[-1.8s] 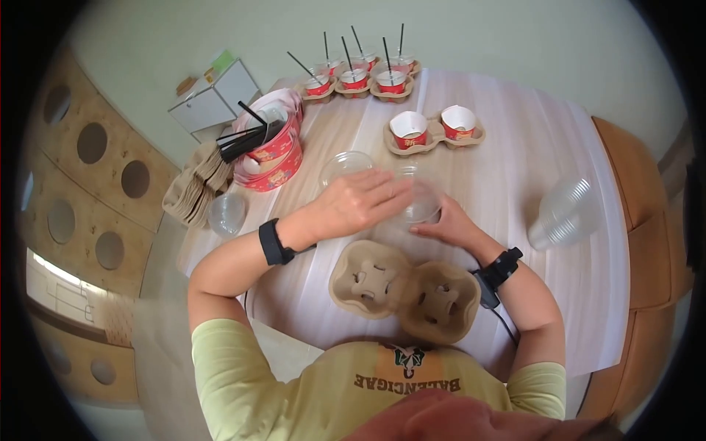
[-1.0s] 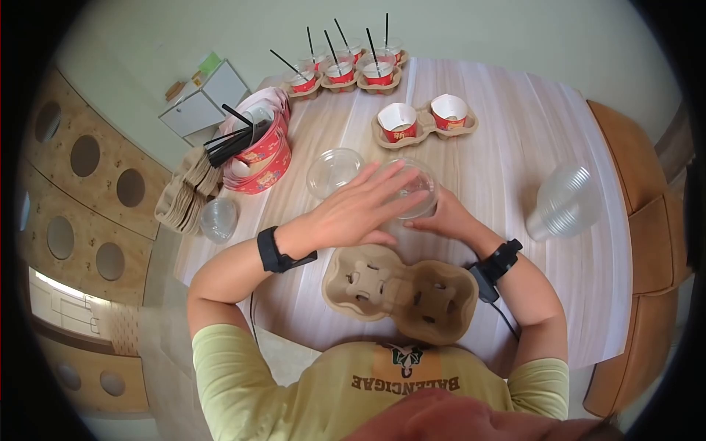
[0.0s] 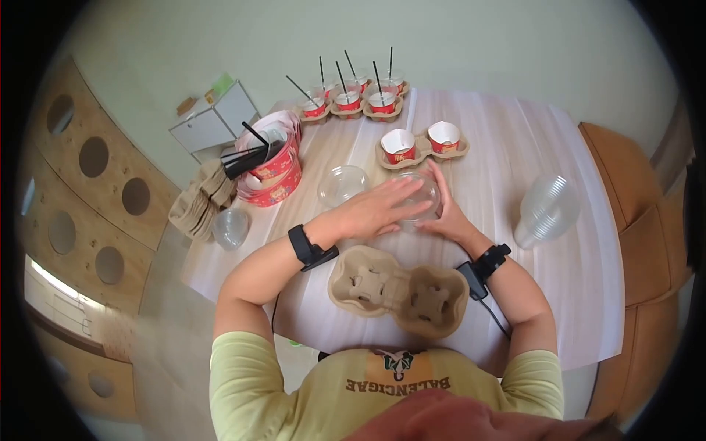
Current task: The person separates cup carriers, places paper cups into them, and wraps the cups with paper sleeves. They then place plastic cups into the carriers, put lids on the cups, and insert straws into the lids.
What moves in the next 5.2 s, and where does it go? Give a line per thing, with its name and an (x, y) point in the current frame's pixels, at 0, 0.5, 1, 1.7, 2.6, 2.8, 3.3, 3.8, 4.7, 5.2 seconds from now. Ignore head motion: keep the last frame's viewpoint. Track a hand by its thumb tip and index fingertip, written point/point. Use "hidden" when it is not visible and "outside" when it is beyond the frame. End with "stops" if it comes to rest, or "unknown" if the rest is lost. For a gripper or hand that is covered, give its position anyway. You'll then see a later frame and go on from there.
clear plastic cup with lid: (417, 201) (413, 205) (401, 203) (409, 198) (441, 122) (443, 131) (429, 144) (416, 155) (411, 158) (420, 159)
clear plastic cup with lid: (343, 186) (343, 186) (343, 186) (336, 198) (302, 215) (302, 215) (308, 174) (363, 137) (376, 160) (367, 162)
brown pulp two-cup carrier: (422, 151) (422, 151) (422, 151) (422, 151) (422, 151) (422, 151) (409, 167) (395, 177) stops
red paper cup sleeve: (398, 147) (398, 147) (398, 147) (398, 147) (398, 147) (398, 147) (385, 157) (373, 171) stops
red paper cup sleeve: (443, 138) (443, 138) (443, 138) (443, 138) (443, 138) (443, 138) (431, 162) (416, 174) stops
left hand: (396, 230)/(430, 204) (397, 233)/(427, 207) (345, 213)/(350, 161) (339, 216)/(350, 182) (307, 236)/(308, 194) (308, 237)/(309, 195) (315, 191)/(311, 143) (365, 150)/(372, 112) (380, 183)/(387, 145) (309, 158)/(303, 135)
right hand: (415, 225)/(426, 163) (410, 230)/(413, 172) (387, 229)/(383, 179) (407, 217)/(388, 179) (429, 132)/(432, 99) (424, 142)/(434, 108) (407, 156)/(434, 122) (398, 171)/(424, 132) (394, 176)/(419, 135) (420, 191)/(432, 141)

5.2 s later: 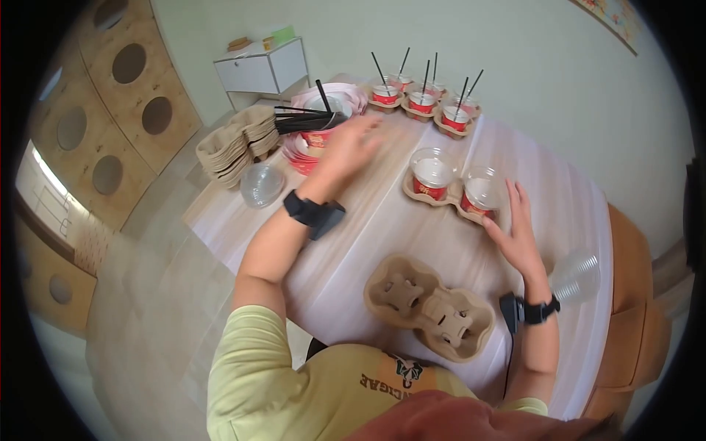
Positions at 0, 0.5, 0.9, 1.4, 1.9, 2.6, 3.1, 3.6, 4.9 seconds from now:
black straw: hidden hidden hidden (307, 111) (323, 67) (464, 136) (452, 153) (458, 154) (458, 154)
black straw: hidden hidden hidden (307, 116) (298, 85) (398, 120) (400, 137) (468, 85) (492, 176)
left hand: (387, 147)/(390, 121) (285, 132)/(282, 121) (294, 125)/(290, 124) (286, 119)/(281, 117) (272, 77)/(268, 77) (425, 92)/(425, 85) (442, 121)/(439, 115) (494, 83)/(486, 71) (403, 195)/(409, 184)
right hand: (484, 222)/(509, 181) (503, 237)/(504, 223) (497, 239)/(491, 232) (490, 242)/(485, 237) stops

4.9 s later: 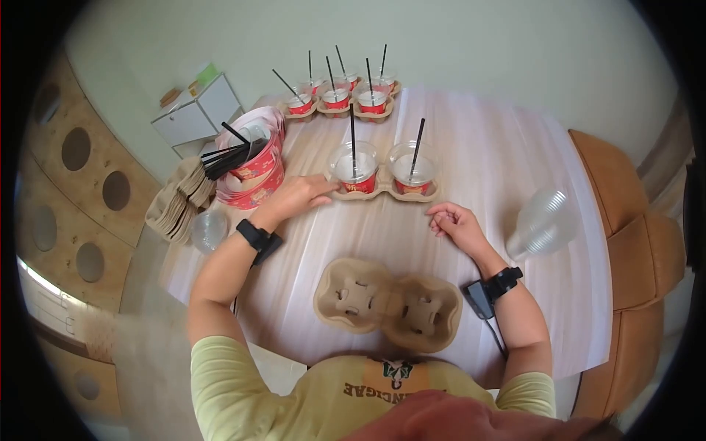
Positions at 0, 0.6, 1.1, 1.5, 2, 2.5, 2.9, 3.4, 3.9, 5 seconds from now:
clear plastic cup with lid: (413, 165) (429, 102) (421, 89) stops
clear plastic cup with lid: (354, 165) (410, 122) (413, 104) stops
brown pulp two-cup carrier: (384, 187) (424, 124) (420, 104) (422, 100) (412, 111) stops
red paper cup sleeve: (413, 182) (430, 111) (424, 95) (424, 91) (417, 96) (417, 96) hidden hidden hidden hidden
black straw: (353, 140) (405, 96) (409, 79) stops
black straw: (417, 148) (435, 83) (428, 67) stops
brown pulp two-cup carrier: (387, 303) (387, 303) (387, 303) (387, 303) (387, 303) (387, 303) (387, 303) (382, 301) (381, 302) (383, 215)
left hand: (329, 199)/(333, 186) (421, 155)/(413, 145) (429, 130)/(421, 122) (430, 128)/(422, 120) (348, 230)/(353, 231) (345, 245)/(353, 245) (342, 243)/(350, 243) (338, 267)/(332, 256) (338, 269)/(331, 260) (290, 205)/(292, 203)
right hand: (436, 217)/(428, 212) (434, 216)/(426, 214) (435, 219)/(425, 216) (435, 220)/(426, 216) (429, 228)/(421, 224) (543, 244)/(547, 237) (547, 239)/(546, 237) (455, 291)/(459, 280) (453, 293)/(456, 288) (452, 206)/(448, 202)

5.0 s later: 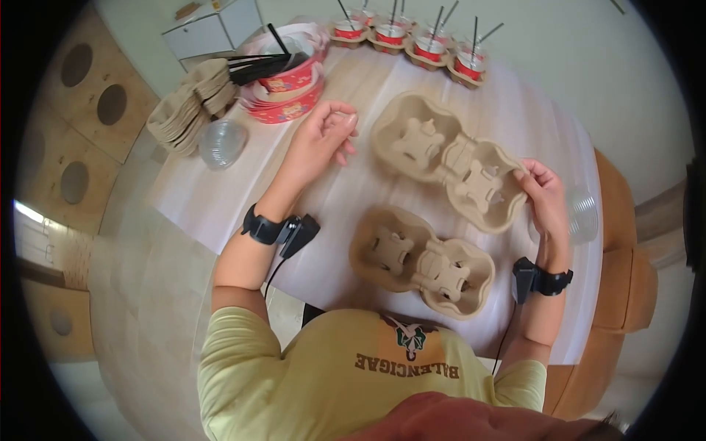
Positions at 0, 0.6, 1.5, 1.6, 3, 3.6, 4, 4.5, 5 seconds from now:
brown pulp two-cup carrier: (450, 161) (447, 147) (452, 137) stops
red paper cup sleeve: hidden (283, 109) (445, 159) (456, 159) (475, 179) (449, 193) (445, 194) (444, 200) (442, 204)
left hand: (352, 124)/(353, 123) (268, 120)/(265, 107) (408, 163)/(423, 157) (418, 156)/(435, 148) (433, 161)/(452, 146) (435, 185)/(439, 178) (436, 188)/(439, 181) (434, 199)/(434, 189) (437, 207)/(432, 193)
right hand: (514, 173)/(509, 168) (494, 160)/(492, 153) (524, 154)/(494, 134) (541, 153)/(514, 138) (528, 170)/(515, 164) (475, 196)/(477, 200) (469, 196)/(466, 195) (466, 195)/(466, 195) (463, 198)/(463, 196)

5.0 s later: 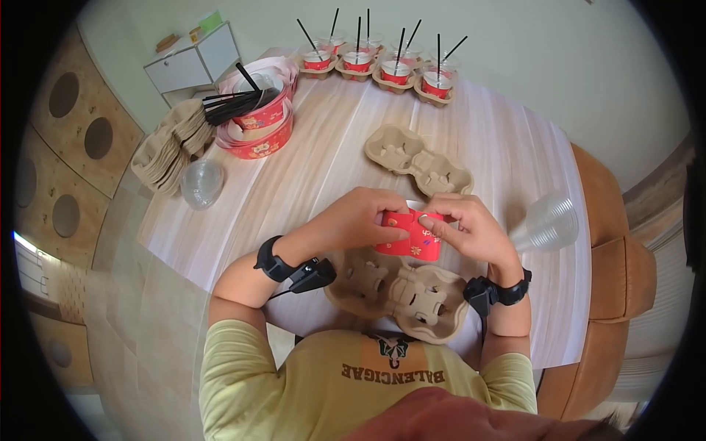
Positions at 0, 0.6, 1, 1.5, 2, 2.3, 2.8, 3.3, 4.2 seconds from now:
red paper cup sleeve: (408, 233) (402, 242) (409, 241) (420, 195) (411, 131) (384, 121) (317, 120) stops
left hand: (402, 237)/(397, 223) (400, 246)/(404, 216) (401, 246)/(415, 209) (407, 175)/(423, 158) (404, 111)/(397, 105) (371, 106)/(366, 100) (305, 120)/(300, 111) (292, 123)/(287, 119) (266, 184)/(252, 145)
right hand: (427, 225)/(427, 223) (424, 235)/(418, 231) (424, 232)/(422, 230) (460, 171)/(437, 171) (468, 171)/(459, 149) (481, 185)/(477, 171) (550, 213)/(560, 200) (541, 225)/(547, 216) (451, 237)/(445, 211)

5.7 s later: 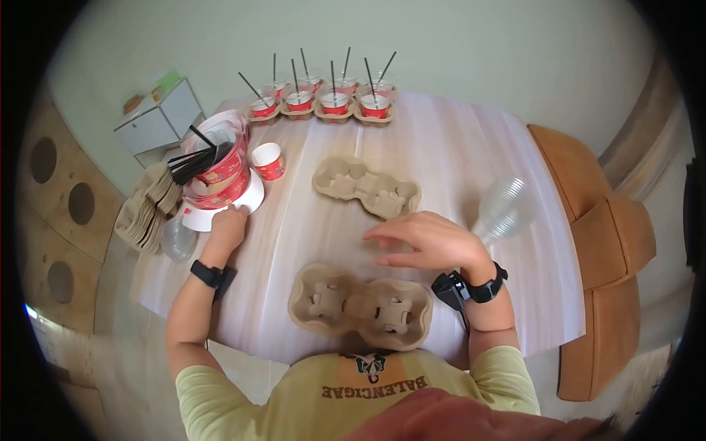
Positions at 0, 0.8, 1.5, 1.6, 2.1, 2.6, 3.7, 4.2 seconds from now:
red paper cup sleeve: (226, 212) (226, 214) (242, 150) (294, 158) (404, 194) (374, 215) (365, 239) (368, 248)
left hand: (239, 220)/(240, 213) (245, 210)/(243, 209) (252, 185)/(253, 174) (301, 202)/(304, 189) (327, 224)/(316, 185) (326, 207)/(349, 177) (339, 225)/(339, 220) (348, 241)/(351, 236)
right hand: (386, 261)/(373, 236) (397, 280)/(376, 248) (381, 243)/(364, 208) (376, 228)/(363, 190) (478, 200)/(460, 176) (467, 176)/(448, 179) (389, 231)/(397, 234) (384, 239)/(386, 243)

